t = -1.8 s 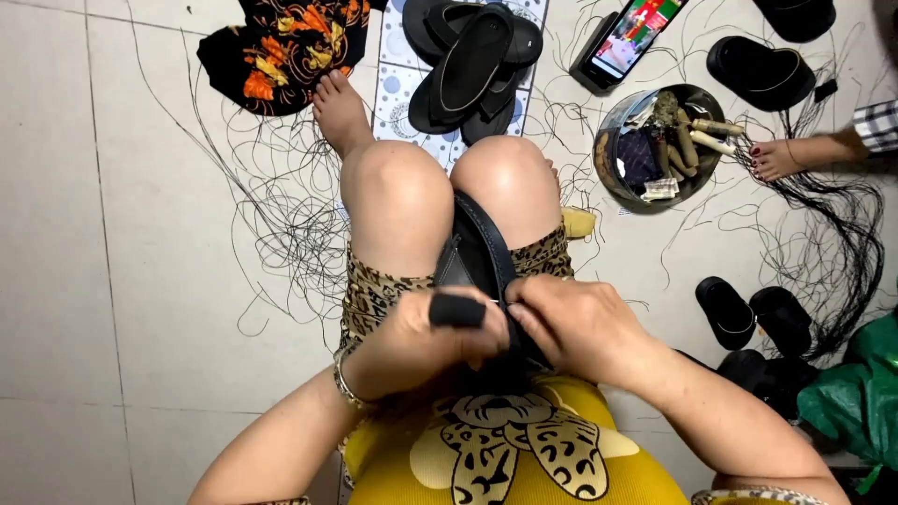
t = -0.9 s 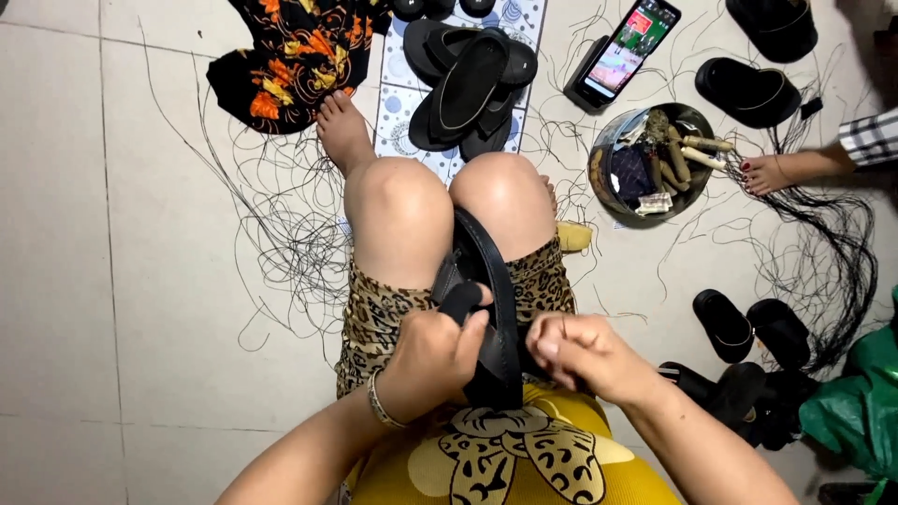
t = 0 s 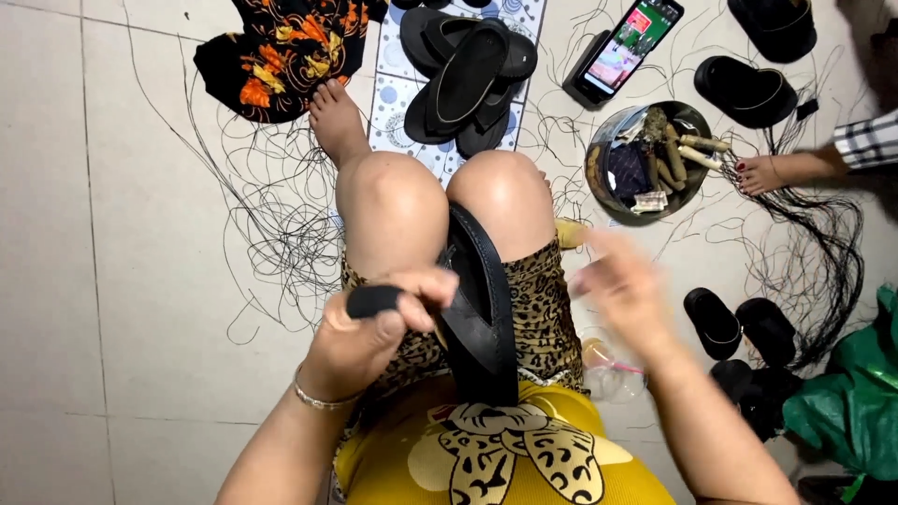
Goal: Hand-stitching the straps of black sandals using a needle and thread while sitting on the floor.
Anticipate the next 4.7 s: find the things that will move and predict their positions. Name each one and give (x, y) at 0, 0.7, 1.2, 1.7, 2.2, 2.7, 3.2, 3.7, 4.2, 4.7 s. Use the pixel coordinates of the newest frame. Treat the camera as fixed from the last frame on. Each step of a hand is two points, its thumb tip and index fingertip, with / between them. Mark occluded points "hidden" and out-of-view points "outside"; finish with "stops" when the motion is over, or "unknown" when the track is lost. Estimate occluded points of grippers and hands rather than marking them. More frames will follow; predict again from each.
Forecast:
black thong sandal: (480, 303) (480, 303) (480, 303) (465, 293) (480, 303) (493, 302) (488, 301) (492, 305) (494, 318) (483, 280)
wooden-handled stitching awl: hidden (593, 321) (541, 311) (533, 303) (534, 314) (541, 314) (564, 329) (581, 336) hidden hidden
black stitching thread: (491, 295) (524, 311) (412, 310) (457, 308) (478, 313) (501, 310) (527, 305) (526, 318) (528, 327) (495, 329)
left hand: (397, 316)/(424, 329) (539, 374)/(520, 317) (394, 312)/(370, 296) (492, 350)/(486, 339) (471, 349)/(456, 362) (491, 331)/(478, 342) (481, 305)/(468, 314) (486, 320)/(499, 291) (477, 299)/(474, 293) (489, 361)/(500, 309)
right hand: (587, 271)/(577, 239) (540, 343)/(534, 327) (560, 330)/(520, 302) (541, 322)/(531, 287) (521, 321)/(526, 303) (532, 326)/(526, 280) (549, 309)/(538, 324) (546, 334)/(541, 340) (554, 333)/(553, 349) (511, 326)/(509, 333)

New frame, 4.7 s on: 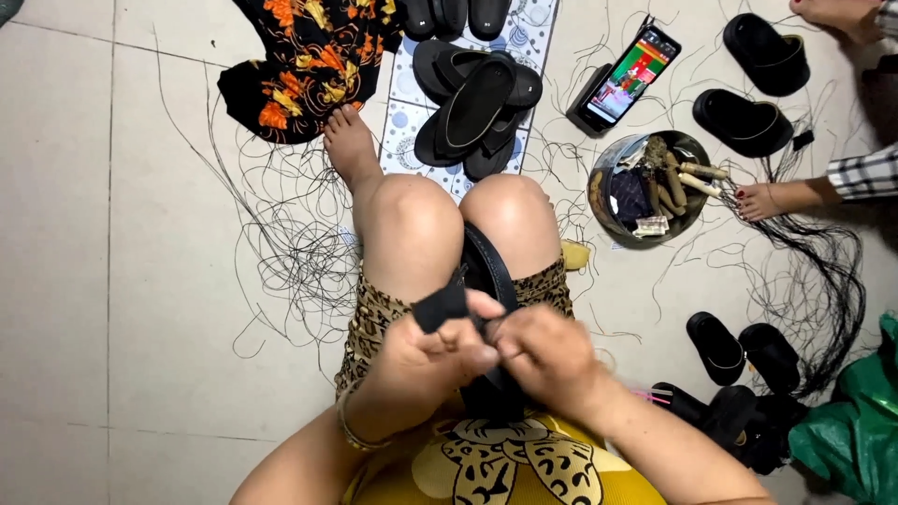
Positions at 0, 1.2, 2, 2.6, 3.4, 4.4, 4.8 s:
black thong sandal: (488, 288) (488, 288) (483, 303) (491, 312) (478, 307) (484, 308) (479, 315)
wooden-handled stitching awl: hidden (576, 328) (533, 308) (565, 321) stops
black stitching thread: (491, 332) (390, 284) (480, 310) hidden hidden hidden hidden
left hand: (485, 359)/(495, 311) (509, 367)/(505, 309) (498, 341)/(471, 260) (500, 360)/(478, 260) (493, 336)/(463, 279) (508, 340)/(475, 274) (501, 362)/(462, 286)
right hand: (506, 334)/(505, 339) (544, 324)/(538, 329) (565, 331)/(520, 298) (556, 278)/(537, 262) (609, 136)/(605, 105) (563, 172)/(571, 148) (559, 253)/(556, 227)

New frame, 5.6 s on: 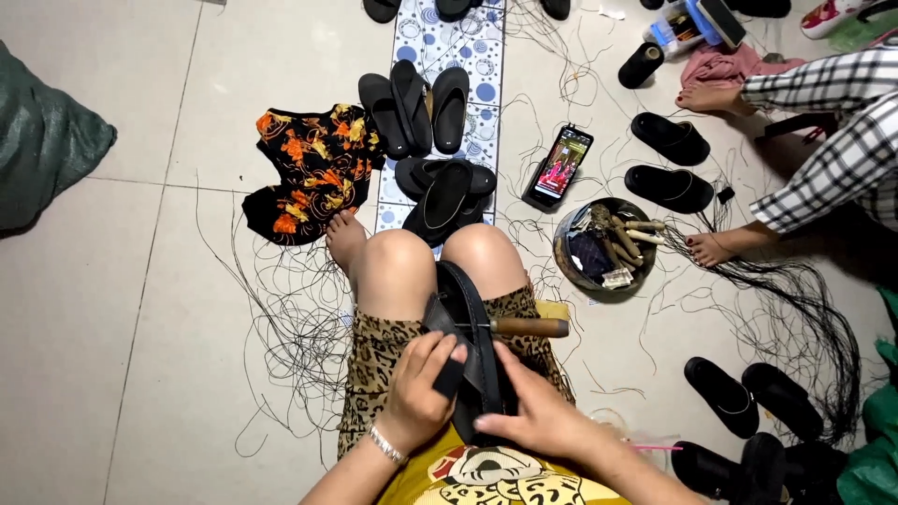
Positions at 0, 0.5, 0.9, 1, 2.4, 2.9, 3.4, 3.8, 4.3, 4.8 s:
wooden-handled stitching awl: (522, 327) (522, 327) (513, 344) (511, 348) (513, 362) (553, 365) (541, 382) (531, 387) hidden hidden
black stitching thread: hidden hidden hidden hidden (471, 365) (508, 366) (504, 364) (497, 385) (466, 396) (432, 357)
left hand: (467, 365)/(462, 344) (475, 369)/(474, 355) (472, 376)/(465, 361) (477, 371)/(465, 370) (460, 357)/(453, 340) (469, 369)/(468, 342) (467, 363)/(467, 355) (462, 360)/(447, 333) (416, 398)/(415, 404) (318, 294)/(351, 313)
right hand: (490, 421)/(495, 343) (492, 408)/(497, 347) (492, 363)/(485, 339) (497, 365)/(487, 337) (507, 366)/(502, 343) (570, 386)/(530, 349) (527, 364)/(526, 381) (518, 390)/(512, 399) (710, 259)/(710, 259) (525, 382)/(516, 385)

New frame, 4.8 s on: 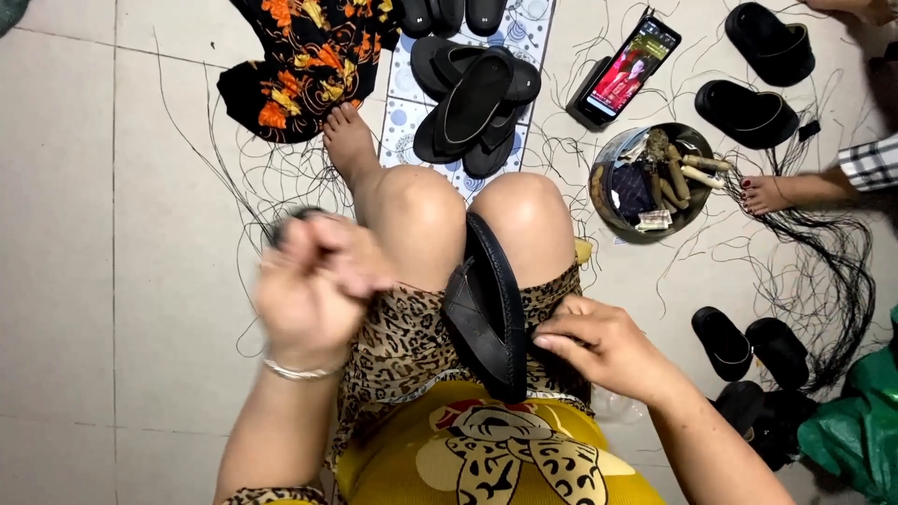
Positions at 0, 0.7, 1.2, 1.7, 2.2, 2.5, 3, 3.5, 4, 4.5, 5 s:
black thong sandal: (487, 309) (487, 309) (487, 309) (499, 302) (496, 308) (490, 296) (505, 314) (507, 310) (491, 306) stops
wooden-handled stitching awl: hidden (614, 295) (563, 312) (554, 315) (540, 317) (547, 320) (559, 325) (593, 324) (570, 365) (841, 236) hidden
black stitching thread: (446, 311) (467, 306) (452, 309) (499, 317) (504, 317) (508, 317) (513, 317) (562, 310) (498, 339) (474, 327) (429, 298)
left hand: (298, 223)/(346, 256) (406, 314)/(411, 311) (392, 270)/(353, 227) (514, 341)/(492, 247) (508, 335)/(493, 283) (521, 386)/(533, 363) (497, 331)/(502, 309) (505, 326)/(488, 343) (464, 316)/(463, 274) (404, 364)/(396, 378) (189, 226)/(227, 244)
right hand: (548, 344)/(536, 342) (581, 323)/(573, 279) (572, 326)/(546, 300) (576, 340)/(536, 304) (528, 321)/(536, 301) (541, 336)/(529, 298) (568, 339)/(534, 292) (569, 318)/(564, 332) (549, 353)/(526, 358) (812, 215)/(828, 199) (558, 342)/(546, 345)

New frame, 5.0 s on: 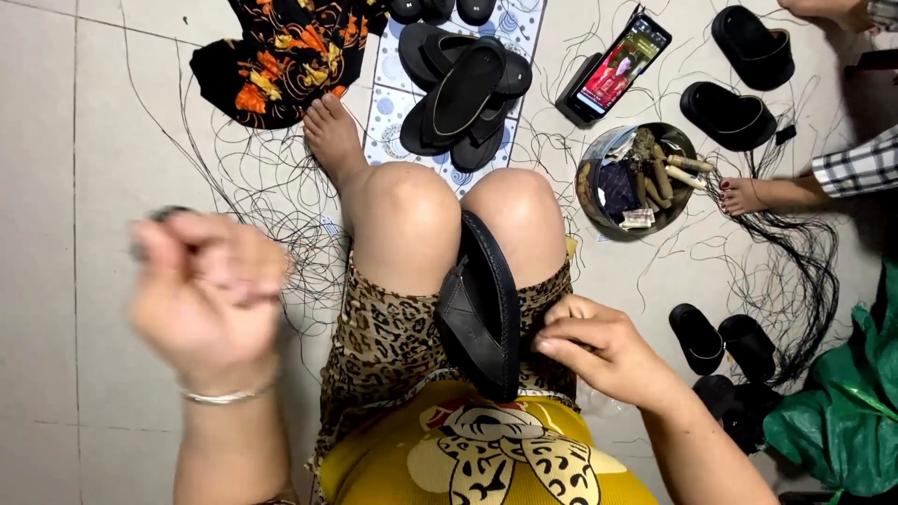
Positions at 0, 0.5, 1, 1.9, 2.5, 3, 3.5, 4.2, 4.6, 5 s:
black thong sandal: (480, 306) (480, 306) (480, 306) (486, 305) (482, 301) (492, 305) (499, 305) (501, 306) (496, 314) (487, 298)
wooden-handled stitching awl: hidden hidden hidden (530, 309) (534, 309) (541, 314) (575, 317) (585, 326) (576, 361) (578, 355)
black stitching thread: (421, 303) (482, 301) (339, 298) (411, 307) (484, 316) (498, 314) (528, 315) (537, 311) (535, 325) (487, 331)
left hand: (161, 226)/(205, 246) (440, 283)/(443, 265) (185, 279)/(178, 291) (510, 337)/(488, 251) (486, 365)/(462, 376) (482, 322)/(481, 313) (493, 310)/(497, 287) (504, 295)/(502, 260) (480, 284)/(471, 276) (466, 369)/(471, 335)
right hand: (547, 345)/(535, 349) (575, 303)/(557, 338) (596, 319)/(584, 268) (520, 318)/(526, 294) (530, 318)/(524, 288) (525, 313)/(528, 284) (602, 328)/(566, 298) (555, 315)/(544, 323) (564, 320)/(571, 353) (508, 345)/(494, 331)

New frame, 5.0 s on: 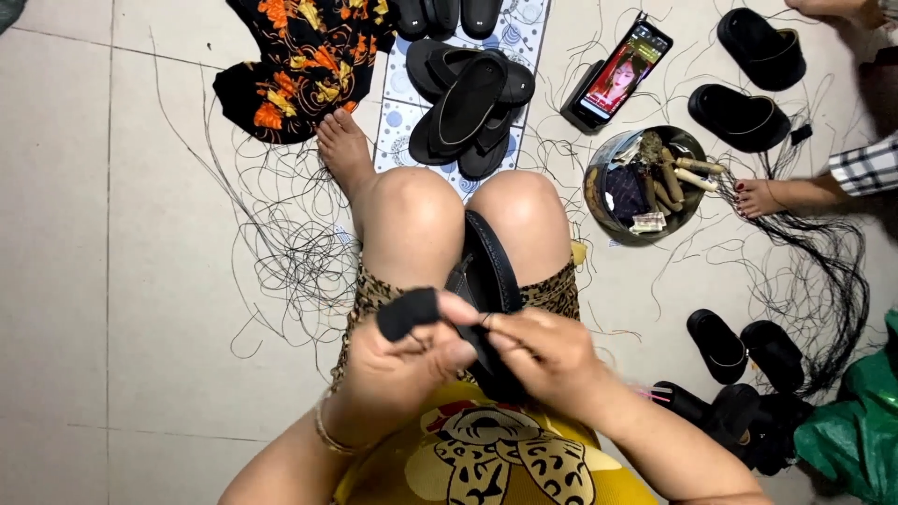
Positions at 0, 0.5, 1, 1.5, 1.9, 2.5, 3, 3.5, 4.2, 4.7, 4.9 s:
wooden-handled stitching awl: (577, 346) (579, 337) (582, 327) (595, 320) (586, 296) (552, 298) (544, 299) (543, 300) (607, 305) (578, 337) hidden
black stitching thread: (483, 318) (480, 327) (399, 266) (401, 246) (358, 291) (497, 298) (500, 306) (504, 298) (555, 292) (493, 312) (503, 306)
left hand: (458, 348)/(463, 316) (420, 342)/(425, 339) (242, 180)/(272, 204) (496, 312)/(517, 286) (242, 263)/(228, 272) (515, 316)/(489, 231) (522, 342)/(483, 361) (490, 317)/(491, 322) (525, 299)/(487, 316) (481, 313)/(481, 265) (481, 323)/(488, 280)
right hand: (507, 337)/(493, 322) (746, 245)/(756, 213) (560, 314)/(546, 346) (553, 313)/(551, 314) (581, 312)/(554, 272) (565, 322)/(535, 284) (534, 303)/(525, 273) (530, 303)/(518, 274) (583, 301)/(568, 299) (537, 333)/(517, 324) (539, 300)/(534, 298)

